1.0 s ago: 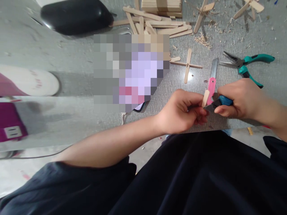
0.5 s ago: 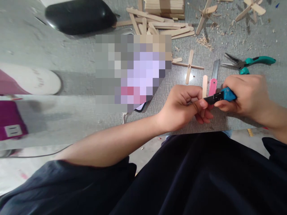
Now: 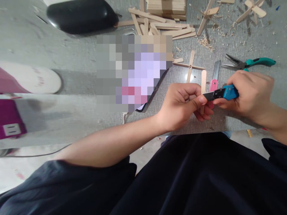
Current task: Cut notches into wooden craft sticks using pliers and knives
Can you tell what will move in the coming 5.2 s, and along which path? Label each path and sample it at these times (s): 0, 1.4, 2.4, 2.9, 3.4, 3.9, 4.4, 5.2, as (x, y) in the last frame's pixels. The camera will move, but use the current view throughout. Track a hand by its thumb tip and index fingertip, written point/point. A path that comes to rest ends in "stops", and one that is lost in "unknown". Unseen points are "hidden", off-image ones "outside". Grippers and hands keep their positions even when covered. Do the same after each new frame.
wooden craft stick: (203, 92) (206, 94) (208, 94) (205, 87) (206, 89) (207, 94) (206, 102) (206, 93)
blue and black utility knife: (230, 92) (232, 92) (234, 100) (232, 91) (231, 90) (231, 93) (229, 99) (229, 93)
left hand: (225, 98)/(206, 107) (228, 101)/(210, 108) (209, 98)/(206, 108) (213, 92)/(206, 99) (216, 96)/(208, 103) (213, 101)/(206, 109) (205, 111)/(201, 119) (226, 102)/(206, 108)
right hand: (210, 101)/(226, 92) (218, 99)/(235, 97) (222, 96)/(242, 106) (214, 97)/(239, 99) (212, 95)/(236, 99) (218, 103)/(239, 100) (213, 108)/(235, 102) (213, 101)/(228, 97)

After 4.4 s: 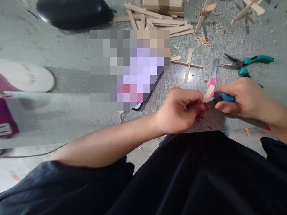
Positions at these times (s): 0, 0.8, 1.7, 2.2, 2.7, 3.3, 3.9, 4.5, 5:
wooden craft stick: (204, 101) (204, 92) (203, 90) (205, 92) (206, 96) (205, 88) (203, 86) (208, 94) (207, 104)
blue and black utility knife: (226, 97) (227, 91) (232, 87) (230, 89) (230, 97) (231, 98) (231, 87) (232, 92) (229, 100)
left hand: (203, 109)/(199, 118) (223, 100)/(204, 107) (225, 95)/(206, 104) (226, 97)/(207, 105) (218, 107)/(203, 115) (206, 93)/(202, 105) (221, 91)/(207, 99) (229, 100)/(206, 110) (227, 119)/(204, 120)
right hand: (211, 107)/(233, 101) (210, 100)/(227, 95) (217, 98)/(229, 92) (216, 102)/(236, 94) (214, 107)/(239, 107) (216, 99)/(238, 104) (214, 95)/(238, 99) (217, 104)/(237, 102) (214, 114)/(230, 108)

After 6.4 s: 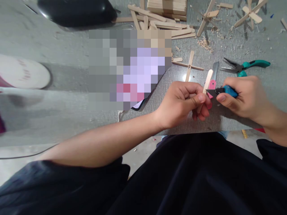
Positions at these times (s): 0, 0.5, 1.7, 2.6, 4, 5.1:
wooden craft stick: (205, 90) (206, 91) (208, 91) (205, 96) (204, 97) (206, 91)
left hand: (223, 98)/(206, 106) (225, 100)/(206, 108) (231, 98)/(206, 108) (219, 105)/(204, 111) (226, 104)/(205, 110) (226, 94)/(207, 105)
right hand: (213, 99)/(233, 98) (215, 101)/(239, 103) (216, 106)/(239, 105) (215, 105)/(234, 102) (215, 101)/(232, 98) (216, 98)/(236, 95)

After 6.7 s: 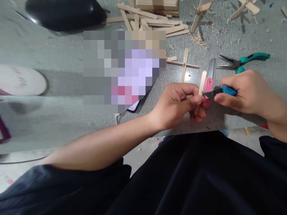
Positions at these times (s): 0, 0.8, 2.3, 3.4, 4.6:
wooden craft stick: (200, 92) (199, 93) (201, 89) (206, 95) (200, 91)
blue and black utility knife: (227, 90) (225, 90) (227, 88) (229, 99) (228, 84)
left hand: (219, 101)/(202, 106) (217, 101)/(200, 108) (214, 96)/(201, 79) (209, 104)/(213, 88) (196, 88)/(202, 94)
right hand: (210, 98)/(235, 96) (208, 98)/(229, 94) (208, 93)/(235, 98) (217, 98)/(235, 107) (213, 89)/(218, 88)

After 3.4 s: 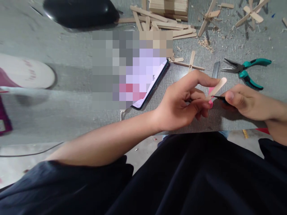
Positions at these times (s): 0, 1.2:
wooden craft stick: (211, 95) (204, 91)
blue and black utility knife: (232, 100) (231, 86)
left hand: (214, 104)/(218, 89) (200, 89)/(205, 95)
right hand: (222, 98)/(237, 109) (217, 90)/(222, 89)

